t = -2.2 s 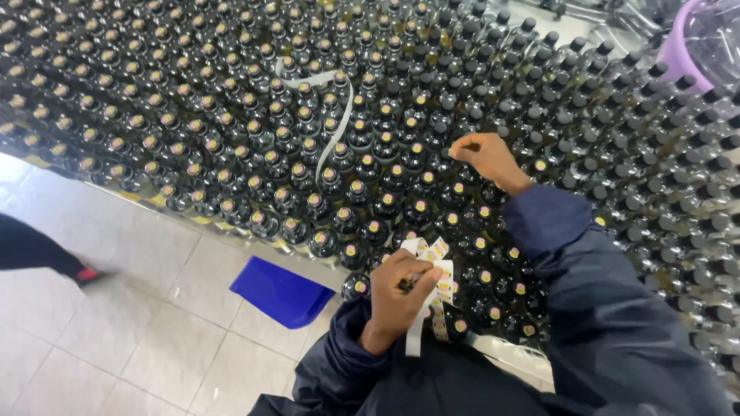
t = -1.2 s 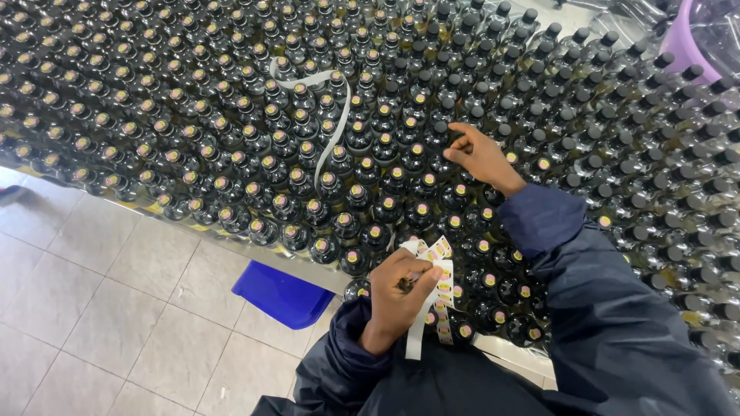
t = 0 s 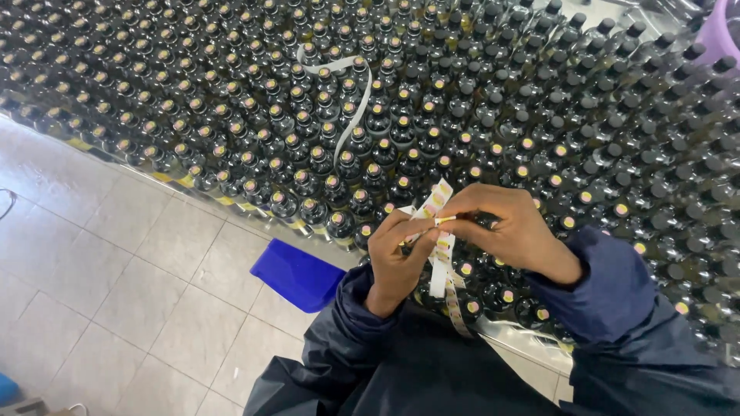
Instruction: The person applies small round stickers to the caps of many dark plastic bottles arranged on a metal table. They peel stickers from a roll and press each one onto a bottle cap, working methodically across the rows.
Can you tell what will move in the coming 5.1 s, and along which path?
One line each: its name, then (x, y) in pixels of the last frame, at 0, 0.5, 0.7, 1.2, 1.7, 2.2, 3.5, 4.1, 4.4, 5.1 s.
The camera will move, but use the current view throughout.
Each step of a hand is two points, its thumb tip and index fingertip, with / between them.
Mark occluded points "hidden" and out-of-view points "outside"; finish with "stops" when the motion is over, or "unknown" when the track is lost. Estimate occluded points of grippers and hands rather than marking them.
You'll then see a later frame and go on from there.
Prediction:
white strip of round stickers: (437, 231) (446, 242) (444, 236) (442, 224) (441, 218) (444, 226) (423, 231) (457, 259) (441, 244) (439, 241)
small round yellow-pink sticker: (445, 220) (502, 120) (505, 117) (489, 118) (488, 122) (486, 122) hidden hidden hidden hidden
small round yellow-pink sticker: hidden hidden hidden hidden hidden hidden (429, 220) (465, 110) (457, 111) (458, 112)
left hand: (438, 230)/(438, 220) (442, 231)/(445, 243) (440, 228)/(440, 239) (438, 217)/(439, 225) (437, 212)/(439, 220) (441, 214)/(439, 223) (430, 222)/(429, 221) (468, 263)/(465, 267) (446, 247)/(448, 257) (443, 248)/(446, 253)
right hand: (445, 225)/(436, 213) (502, 117)/(504, 114) (506, 119)/(502, 115) (492, 119)/(488, 117) (485, 120)/(485, 116) (483, 117)/(484, 117) (438, 221)/(428, 212) (463, 106)/(464, 110) (453, 109)/(455, 111) (457, 109)/(457, 111)

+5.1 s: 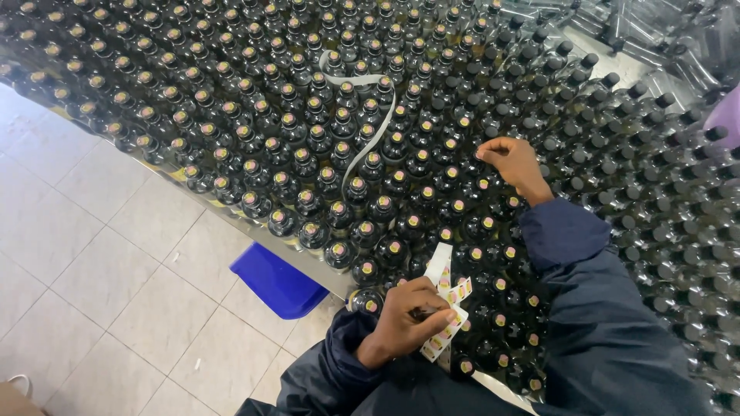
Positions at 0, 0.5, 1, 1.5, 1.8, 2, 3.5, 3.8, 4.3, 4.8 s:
white strip of round stickers: (447, 303) (448, 304) (445, 287) (482, 328) (466, 318) (426, 316) (359, 252) (362, 250) (365, 250) (370, 251)
small round yellow-pink sticker: hidden hidden hidden (503, 320) (491, 263) (521, 145) (494, 127) stops
left hand: (451, 313)/(453, 316) (451, 311)/(452, 313) (446, 276)/(442, 283) (493, 322)/(494, 313) (471, 318)/(464, 321) (429, 318)/(425, 323) (352, 250)/(355, 256) (355, 248)/(356, 256) (358, 248)/(359, 256) (364, 250)/(366, 255)
right hand: (479, 151)/(478, 152) (474, 148)/(473, 149) (479, 287)/(461, 245) (498, 325)/(493, 310) (498, 263)/(498, 257) (518, 143)/(519, 143) (504, 122)/(495, 131) stops

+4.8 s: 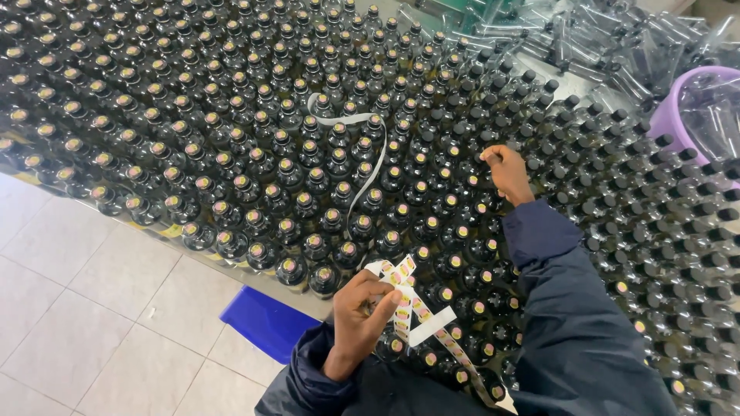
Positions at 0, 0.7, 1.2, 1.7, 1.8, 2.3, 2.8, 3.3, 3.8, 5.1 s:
white strip of round stickers: (404, 294) (406, 292) (404, 295) (415, 284) (420, 286) (437, 291) (443, 300) (424, 279) (424, 269) (466, 264)
small round yellow-pink sticker: hidden hidden hidden hidden hidden (451, 289) (455, 152) (425, 134) (425, 132) hidden
left hand: (399, 294)/(398, 298) (401, 293)/(400, 297) (398, 295)/(397, 297) (413, 275)/(412, 279) (419, 278)/(417, 283) (450, 292)/(450, 281) (452, 304)/(443, 305) (431, 279)/(424, 286) (430, 271)/(424, 283) (474, 266)/(473, 250)
right hand: (490, 151)/(482, 157) (478, 155)/(479, 155) (486, 148)/(484, 163) (436, 271)/(421, 242) (430, 290)/(417, 275) (459, 291)/(448, 284) (461, 150)/(460, 144) (426, 130)/(426, 134) (422, 131)/(425, 109) (484, 266)/(473, 262)

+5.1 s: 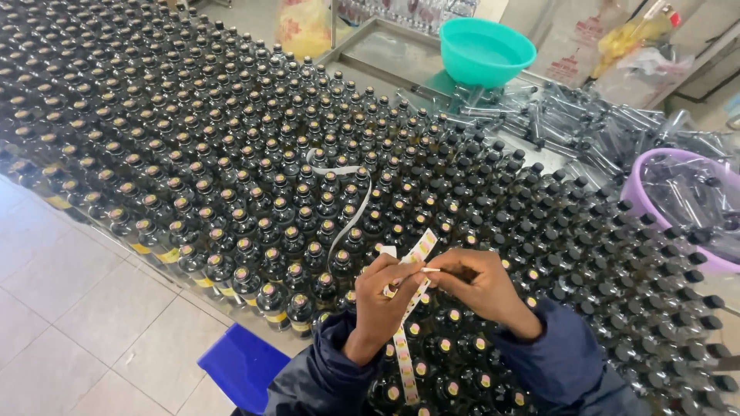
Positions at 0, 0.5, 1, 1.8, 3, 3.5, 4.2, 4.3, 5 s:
white strip of round stickers: (416, 275) (426, 281) (427, 281) (428, 278) (427, 271) (439, 272) stops
small round yellow-pink sticker: (431, 269) (464, 225) (461, 186) (458, 187) hidden hidden hidden hidden hidden
small round yellow-pink sticker: hidden hidden hidden hidden (446, 262) (488, 211) (477, 214) stops
left hand: (422, 276)/(423, 264) (436, 286)/(432, 287) (439, 287)/(432, 293) (437, 285)/(432, 289) (443, 268)/(433, 259) (449, 273)/(444, 278) (441, 275)/(436, 281) stops
right hand: (430, 275)/(423, 275) (474, 228)/(473, 234) (462, 182)/(461, 189) (458, 183)/(459, 190) (445, 267)/(439, 254) (496, 211)/(493, 211) (477, 211)/(477, 217) stops

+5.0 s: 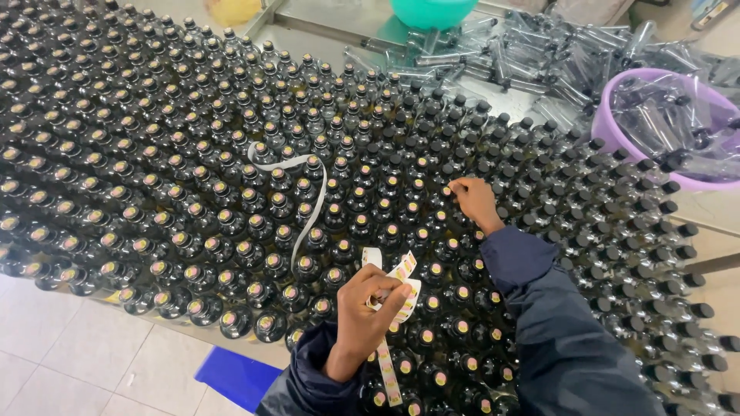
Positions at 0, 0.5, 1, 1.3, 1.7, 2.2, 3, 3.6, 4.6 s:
white strip of round stickers: (404, 284) (409, 306) (418, 289) (419, 290) (413, 283) (412, 282) (414, 295) (435, 315) (444, 306)
small round yellow-pink sticker: hidden (421, 296) (434, 294) (487, 184) (474, 207) (473, 209) (474, 205) hidden hidden
left hand: (407, 290)/(406, 293) (411, 299)/(407, 303) (433, 301)/(426, 296) (426, 301)/(423, 296) (419, 292)/(415, 291) (417, 291)/(412, 290) (415, 299)/(413, 300) (433, 308)/(433, 314) (451, 318)/(444, 318)
right hand: (452, 184)/(449, 184) (423, 305)/(414, 290) (442, 299)/(438, 295) (486, 188)/(486, 187) (473, 204)/(472, 209) (473, 207)/(473, 210) (474, 199)/(474, 202) (451, 314)/(442, 279) (542, 194)/(537, 197)

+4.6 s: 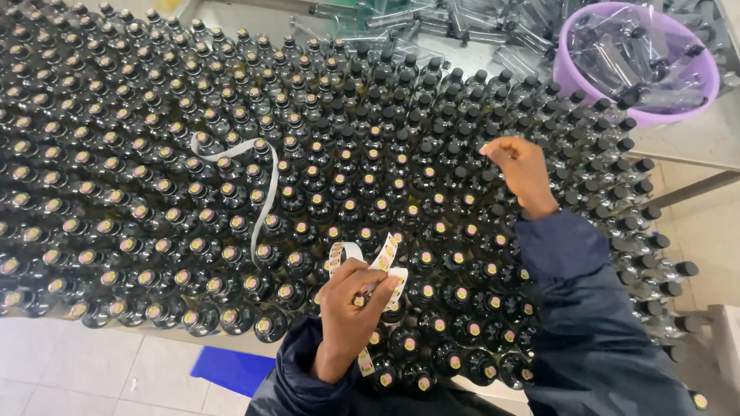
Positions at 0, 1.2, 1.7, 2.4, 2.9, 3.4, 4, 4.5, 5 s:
white strip of round stickers: (387, 273) (385, 263) (388, 269) (401, 276) (401, 273) (404, 262) (404, 267) (411, 292) (415, 290)
small round yellow-pink sticker: (484, 150) (456, 167) hidden hidden hidden hidden hidden hidden hidden
small round yellow-pink sticker: hidden hidden hidden (422, 284) (498, 208) (498, 207) (494, 202) hidden hidden
left hand: (394, 284)/(390, 285) (390, 272)/(387, 272) (394, 266)/(393, 268) (418, 291)/(418, 282) (410, 281)/(405, 278) (412, 267)/(408, 265) (411, 275)/(409, 274) (416, 293)/(414, 292) (441, 312)/(434, 286)
right hand: (488, 146)/(484, 149) (455, 168)/(455, 165) (426, 229)/(416, 213) (430, 288)/(423, 281) (498, 203)/(495, 210) (495, 204)/(496, 211) (495, 202)/(495, 193) (498, 200)/(492, 193) (448, 300)/(436, 292)

